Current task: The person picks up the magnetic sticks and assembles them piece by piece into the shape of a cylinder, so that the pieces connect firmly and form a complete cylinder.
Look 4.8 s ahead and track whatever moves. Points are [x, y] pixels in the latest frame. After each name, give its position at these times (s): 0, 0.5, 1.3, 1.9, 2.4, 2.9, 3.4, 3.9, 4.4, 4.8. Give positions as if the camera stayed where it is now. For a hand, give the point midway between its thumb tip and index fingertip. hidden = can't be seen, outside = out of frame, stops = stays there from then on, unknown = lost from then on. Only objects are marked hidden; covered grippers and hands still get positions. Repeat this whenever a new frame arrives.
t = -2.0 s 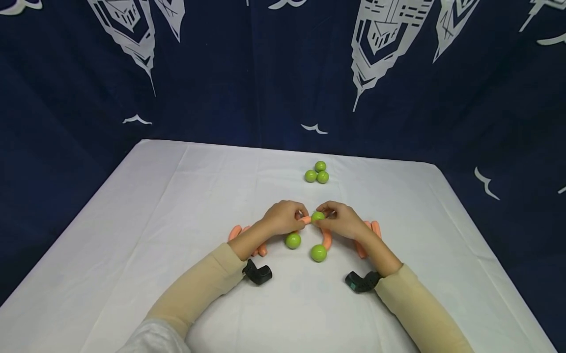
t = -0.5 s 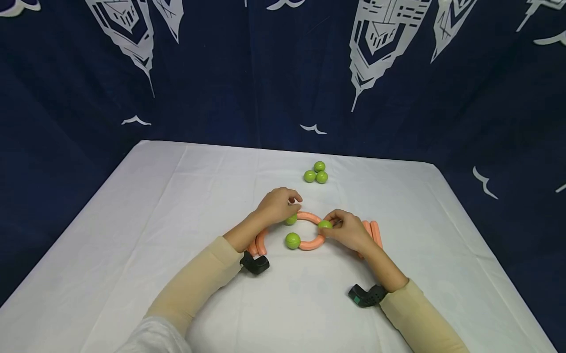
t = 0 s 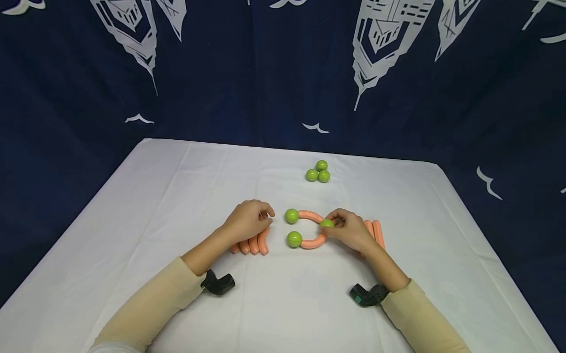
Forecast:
curved pink magnetic stick: [263, 241] [266, 239] [270, 236] [273, 232] [280, 225] [281, 226] [282, 224] stops
left hand: [279, 219] [278, 232] [275, 240] [280, 232] [287, 219] [288, 222] stops

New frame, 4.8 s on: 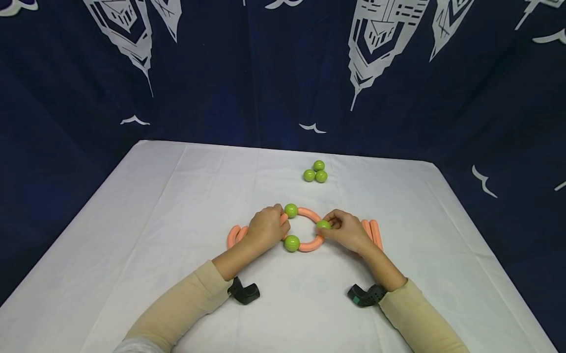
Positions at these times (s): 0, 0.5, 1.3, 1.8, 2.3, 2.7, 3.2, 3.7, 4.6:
green magnetic ball: [292, 243] [293, 243] [308, 249] stops
curved pink magnetic stick: [311, 246] [312, 246] [324, 239] stops
curved pink magnetic stick: [283, 223] [283, 225] [290, 239] stops
straight pink magnetic stick: [376, 234] [376, 234] [376, 234] [376, 234] [376, 234] [377, 237] [380, 237] [371, 229] [334, 227]
left hand: [290, 221] [291, 224] [301, 232] [301, 235] stops
right hand: [326, 226] [327, 226] [329, 218] [356, 217] [385, 225] [384, 230] [385, 232] [377, 223] [340, 222]

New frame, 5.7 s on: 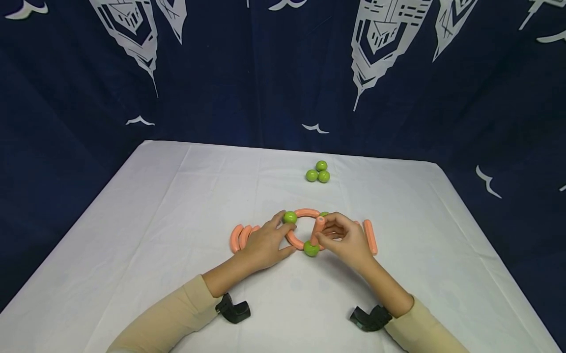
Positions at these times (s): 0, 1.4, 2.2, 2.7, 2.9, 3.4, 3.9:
green magnetic ball: [325, 215] [326, 218] [329, 237] [326, 243] stops
green magnetic ball: [290, 218] [291, 217] [315, 207] [321, 210] stops
green magnetic ball: [311, 249] [309, 247] [291, 228] [290, 223] stops
curved pink magnetic stick: hidden [327, 239] [310, 243] [305, 244] stops
curved pink magnetic stick: [307, 213] [308, 212] [327, 217] [330, 224] stops
curved pink magnetic stick: [294, 240] [289, 228] [306, 208] stops
straight pink magnetic stick: [317, 231] [316, 231] [298, 213] [297, 208] stops
left hand: [303, 238] [320, 245] [304, 224] stops
right hand: [323, 230] [328, 217] [336, 231] [341, 236] [360, 229] [376, 229] [375, 233]

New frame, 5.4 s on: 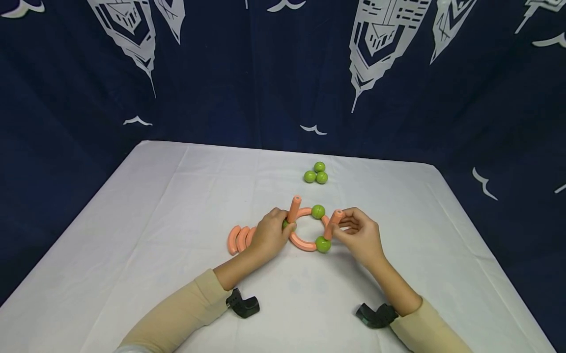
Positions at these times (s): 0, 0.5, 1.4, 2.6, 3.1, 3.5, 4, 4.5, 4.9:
green magnetic ball: [324, 244] [324, 244] [324, 244] [314, 251] [307, 253] [300, 250] stops
green magnetic ball: [318, 212] [318, 212] [318, 212] [335, 224] [334, 230] [332, 232] stops
green magnetic ball: [287, 225] [287, 225] [287, 225] [300, 218] stops
curved pink magnetic stick: [302, 245] [302, 245] [302, 245] [298, 240] [295, 239] [293, 224] stops
curved pink magnetic stick: [325, 222] [325, 222] [325, 222] [330, 248] [324, 252] stops
curved pink magnetic stick: [305, 212] [305, 212] [305, 212] [318, 215] stops
straight pink magnetic stick: [294, 209] [294, 209] [294, 209] [305, 202] stops
straight pink magnetic stick: [333, 226] [331, 227] [330, 228] [323, 234] [315, 236] [309, 236] [304, 234] stops
left hand: [300, 221] [300, 222] [300, 222] [309, 213] [307, 234] [314, 248] stops
right hand: [340, 223] [337, 224] [348, 213] [336, 249] [327, 255] [322, 255] [334, 245] [360, 229] [363, 230]

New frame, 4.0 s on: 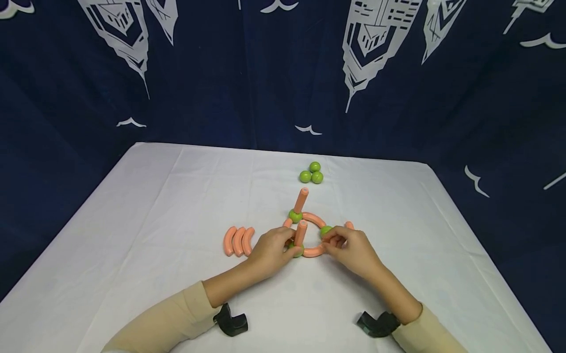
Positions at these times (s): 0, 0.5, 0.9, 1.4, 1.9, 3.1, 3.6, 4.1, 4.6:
straight pink magnetic stick: [349, 227] [349, 227] [353, 239] [353, 239] [352, 239] [336, 216] [332, 219] stops
right hand: [329, 244] [355, 228] [358, 229] [357, 233] [355, 232] [344, 210] [339, 215] [334, 223] [331, 229]

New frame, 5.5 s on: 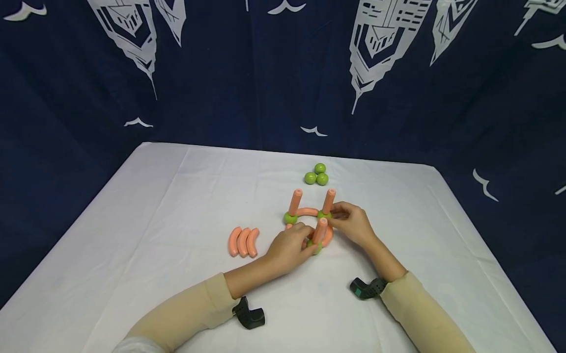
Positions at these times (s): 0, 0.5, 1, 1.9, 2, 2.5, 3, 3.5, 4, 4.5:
green magnetic ball: [323, 179] [323, 179] [323, 179] [321, 178] [321, 178] [328, 178] [333, 180] [338, 185] [339, 191] [332, 204]
right hand: [332, 214] [330, 208] [340, 185] [329, 177] [328, 178] [335, 178] [340, 180] [345, 185] [347, 192] [338, 206]

